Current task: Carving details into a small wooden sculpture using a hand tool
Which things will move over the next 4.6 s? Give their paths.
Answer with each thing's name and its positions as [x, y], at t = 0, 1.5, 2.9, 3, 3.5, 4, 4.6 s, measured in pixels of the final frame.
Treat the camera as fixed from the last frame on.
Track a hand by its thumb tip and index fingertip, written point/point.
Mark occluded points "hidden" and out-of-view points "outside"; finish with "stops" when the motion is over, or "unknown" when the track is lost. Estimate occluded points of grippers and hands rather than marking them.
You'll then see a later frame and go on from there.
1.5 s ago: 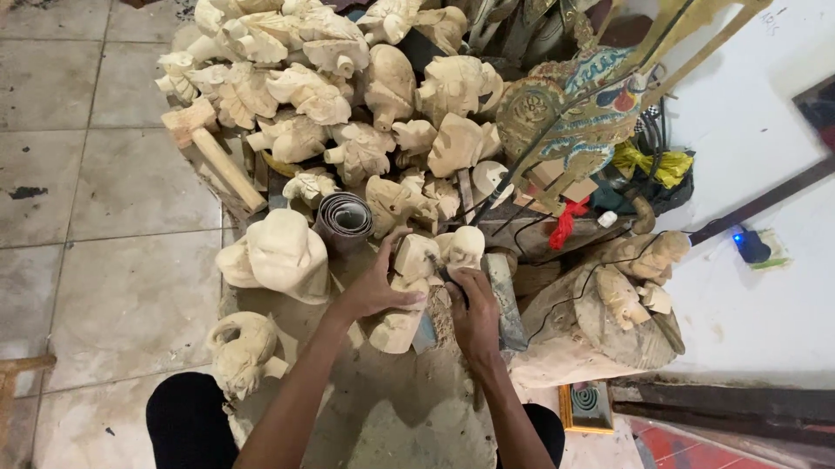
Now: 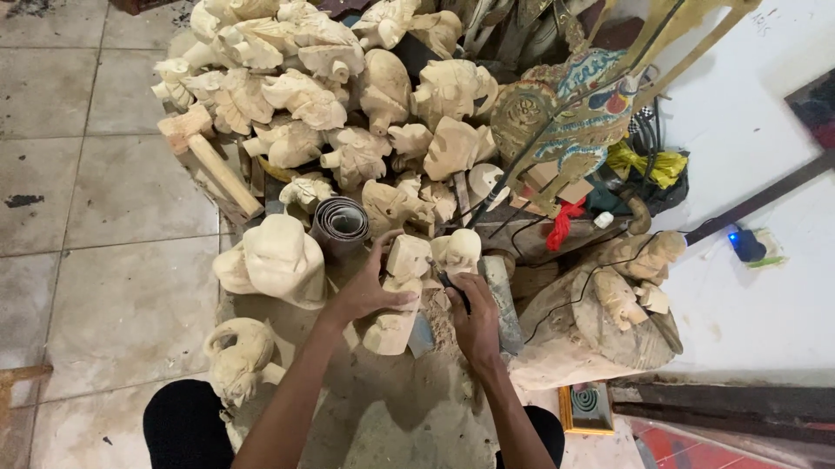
small dark-handled carving knife: [446, 281] [436, 265] [433, 270] [435, 264] [431, 270] [436, 271] [436, 282]
right hand: [452, 283]/[449, 277] [438, 268]/[438, 262] [436, 272]/[433, 267] [437, 269]/[436, 265] [432, 273]/[431, 270] [439, 276]/[433, 269] [444, 288]/[438, 276]

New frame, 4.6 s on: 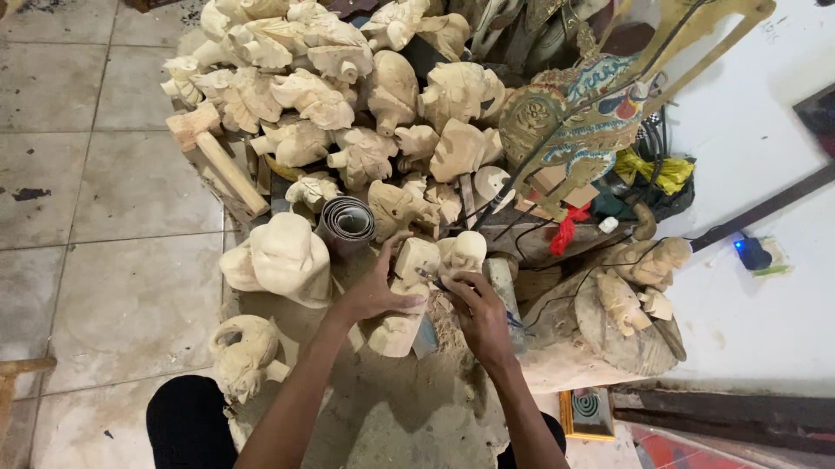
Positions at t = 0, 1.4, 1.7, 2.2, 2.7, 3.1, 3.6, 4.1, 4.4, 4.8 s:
small dark-handled carving knife: [441, 284] [441, 272] [439, 269] [437, 269] [435, 280] [440, 267] [450, 275] stops
right hand: [449, 290]/[443, 278] [447, 281]/[440, 272] [446, 276]/[442, 268] [444, 275]/[438, 267] [437, 283]/[432, 277] [444, 273]/[438, 260] [446, 279]/[434, 270] [444, 282]/[434, 272] [447, 285]/[438, 276] [448, 287]/[442, 279]

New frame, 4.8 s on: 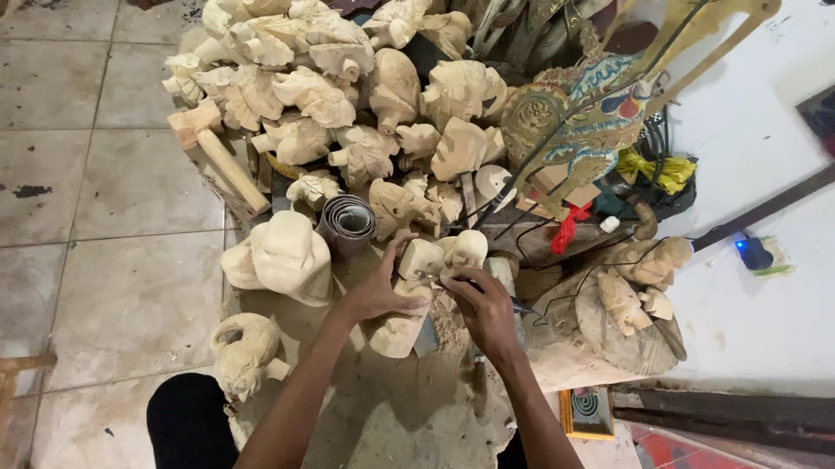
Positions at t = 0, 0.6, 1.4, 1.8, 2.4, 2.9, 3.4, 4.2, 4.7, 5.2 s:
small dark-handled carving knife: [453, 280] [439, 282] [448, 277] [438, 283] [437, 278] [437, 278] [437, 278] [436, 279] [441, 267] [437, 280]

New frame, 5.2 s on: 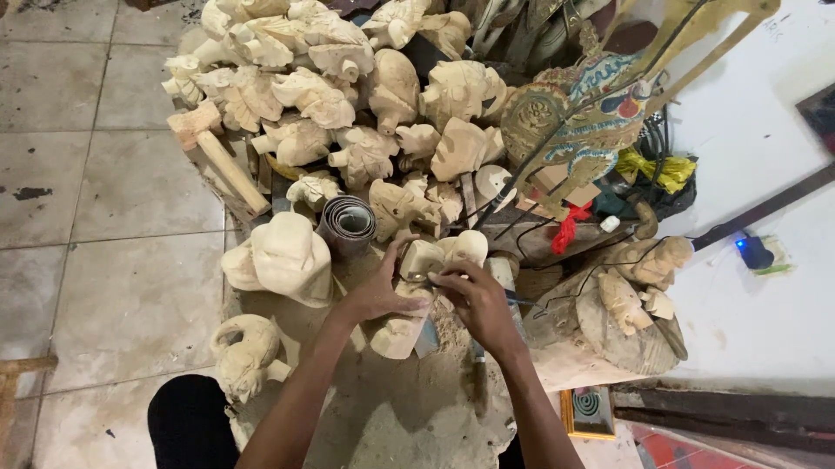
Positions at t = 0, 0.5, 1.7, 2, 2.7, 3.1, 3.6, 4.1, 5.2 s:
right hand: [436, 288]/[431, 281] [439, 284]/[434, 278] [447, 287]/[442, 280] [453, 290]/[449, 279] [448, 291]/[449, 284] [441, 293]/[440, 286] [449, 285]/[448, 277] stops

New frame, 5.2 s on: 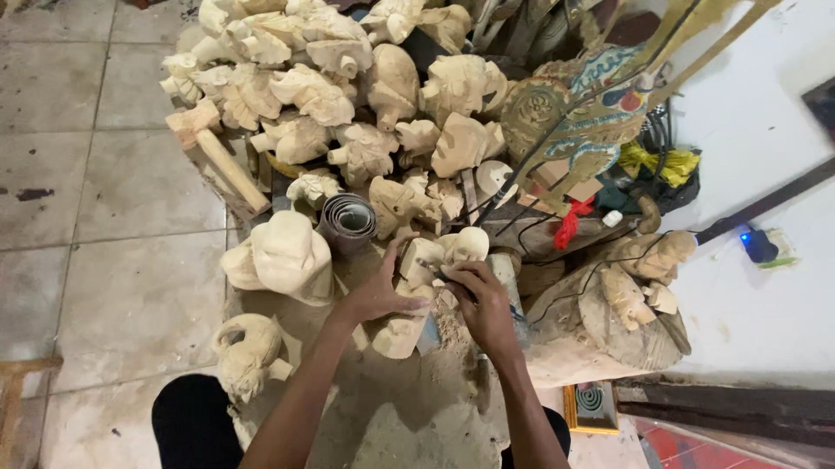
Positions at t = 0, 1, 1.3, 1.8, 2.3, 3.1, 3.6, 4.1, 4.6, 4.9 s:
small dark-handled carving knife: [444, 271] [455, 278] [459, 279] [463, 287] [466, 280] [459, 278] [454, 287] [453, 283] stops
right hand: [448, 279]/[443, 270] [455, 281]/[453, 271] [461, 280]/[455, 268] [466, 289]/[460, 277] [467, 280]/[463, 269] [458, 275]/[455, 271] [448, 291]/[443, 285] [452, 282]/[448, 274] [450, 286]/[445, 277] [451, 278]/[446, 267]

